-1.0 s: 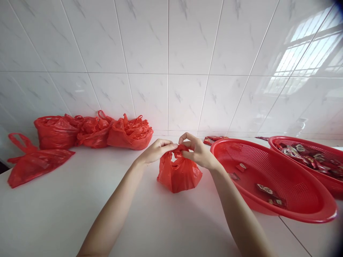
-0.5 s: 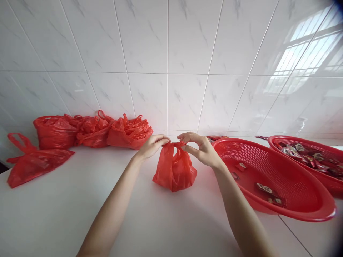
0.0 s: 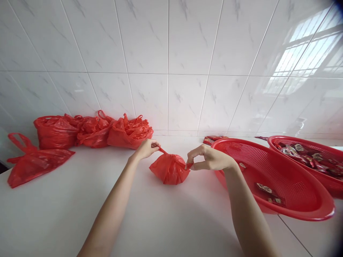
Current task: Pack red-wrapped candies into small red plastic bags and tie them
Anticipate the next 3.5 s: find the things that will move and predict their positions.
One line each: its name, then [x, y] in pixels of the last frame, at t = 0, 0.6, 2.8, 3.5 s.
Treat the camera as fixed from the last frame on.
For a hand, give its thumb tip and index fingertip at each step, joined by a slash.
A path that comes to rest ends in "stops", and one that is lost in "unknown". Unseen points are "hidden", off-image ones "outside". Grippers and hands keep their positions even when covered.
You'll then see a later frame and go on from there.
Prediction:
small red plastic bag: [170, 168] [178, 172] [45, 163] [37, 166]
left hand: [161, 148]/[161, 148] [180, 148]/[181, 142] [59, 143]/[39, 140] [159, 150]/[163, 145]
right hand: [193, 168]/[191, 172] [183, 140]/[183, 143] [237, 137]/[232, 132] [184, 189]/[178, 184]

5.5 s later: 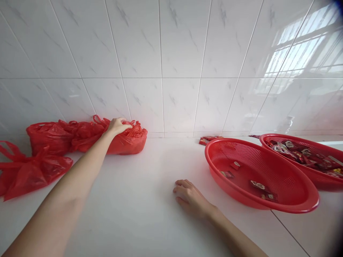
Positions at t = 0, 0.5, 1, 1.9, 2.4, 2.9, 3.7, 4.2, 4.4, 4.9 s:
small red plastic bag: hidden hidden hidden [132, 130] [128, 117] [99, 102] [183, 161] [183, 169] [172, 163] [171, 174]
bundle of red plastic bags: [126, 139] [130, 139] [130, 141] [132, 145] [128, 142] stops
left hand: [130, 126]/[126, 121] [127, 140]/[127, 138] unknown
right hand: [181, 198]/[174, 195] [181, 198]/[174, 196] [181, 199]/[174, 196] [181, 198]/[174, 196] [181, 199]/[174, 197] [182, 199]/[175, 196] [190, 183]/[186, 162] [201, 164]/[188, 159] [197, 166]/[186, 161] [183, 177]/[176, 168]

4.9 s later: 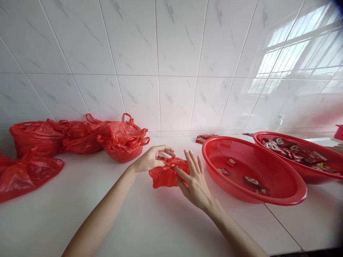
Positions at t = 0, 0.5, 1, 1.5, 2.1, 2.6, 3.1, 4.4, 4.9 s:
small red plastic bag: [169, 173] [173, 177] [177, 176] [174, 165] [167, 168] [177, 165] [173, 175] [170, 178] [173, 175]
left hand: [168, 165]/[174, 154] [161, 155]/[165, 158] [158, 176]/[167, 172] [153, 155]/[160, 151] [146, 173]/[159, 150] [163, 157]/[176, 157] [160, 173]/[157, 175] [156, 182]/[161, 173] [163, 168]/[169, 170]
right hand: [181, 176]/[174, 167] [195, 164]/[187, 153] [196, 158]/[191, 149] [186, 164]/[192, 145] [184, 177]/[186, 171] [191, 175]/[186, 170] [188, 177]/[183, 169] [181, 182]/[182, 174] [187, 178]/[185, 177]

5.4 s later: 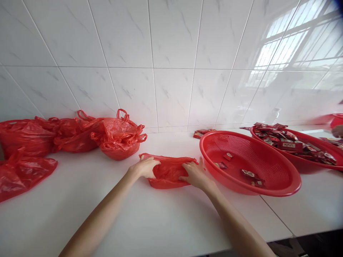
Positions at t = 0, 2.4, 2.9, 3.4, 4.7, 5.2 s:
handful of red-wrapped candies: [247, 173] hidden hidden hidden [222, 150] [174, 163]
left hand: [156, 179]/[158, 172] [210, 239]/[213, 239] [209, 239]/[213, 238] [210, 239]/[213, 238] [208, 236]/[213, 235] [169, 177]/[174, 181]

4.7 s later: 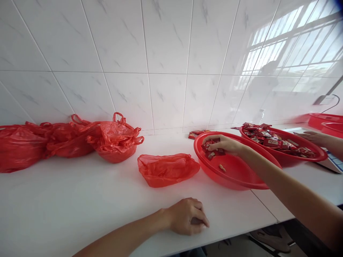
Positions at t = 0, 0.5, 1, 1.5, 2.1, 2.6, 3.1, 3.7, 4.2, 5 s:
small red plastic bag: [167, 170] [170, 175] [164, 174] [164, 173] [164, 169] [163, 170] [163, 166] [169, 163] [167, 161] [166, 170]
handful of red-wrapped candies: [213, 148] [170, 163] [163, 168] [163, 166] [163, 166] [161, 167] [162, 166] [165, 164] hidden hidden
left hand: [204, 229]/[208, 228] [166, 175]/[171, 179] unknown
right hand: [208, 150]/[204, 146] [167, 163]/[163, 161] [164, 172]/[166, 169] unknown

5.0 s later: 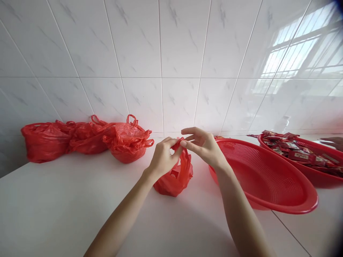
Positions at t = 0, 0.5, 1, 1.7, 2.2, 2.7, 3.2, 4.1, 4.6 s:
small red plastic bag: [175, 176] [168, 169] [169, 169] [172, 164] [171, 168] [172, 171] stops
left hand: [183, 146]/[184, 148] [168, 133]/[170, 134] [169, 133]/[170, 134] [151, 135]/[150, 128] [163, 132]/[164, 140] [172, 144]/[171, 146] [168, 152]/[160, 155] [172, 146]/[168, 154] [171, 145]/[170, 154]
right hand: [183, 143]/[182, 132] [173, 157]/[165, 146] [176, 141]/[172, 143] [188, 134]/[185, 142] [177, 140]/[175, 150] [171, 162]/[175, 159] [173, 156]/[170, 151] [175, 157]/[172, 149] [174, 156]/[173, 157]

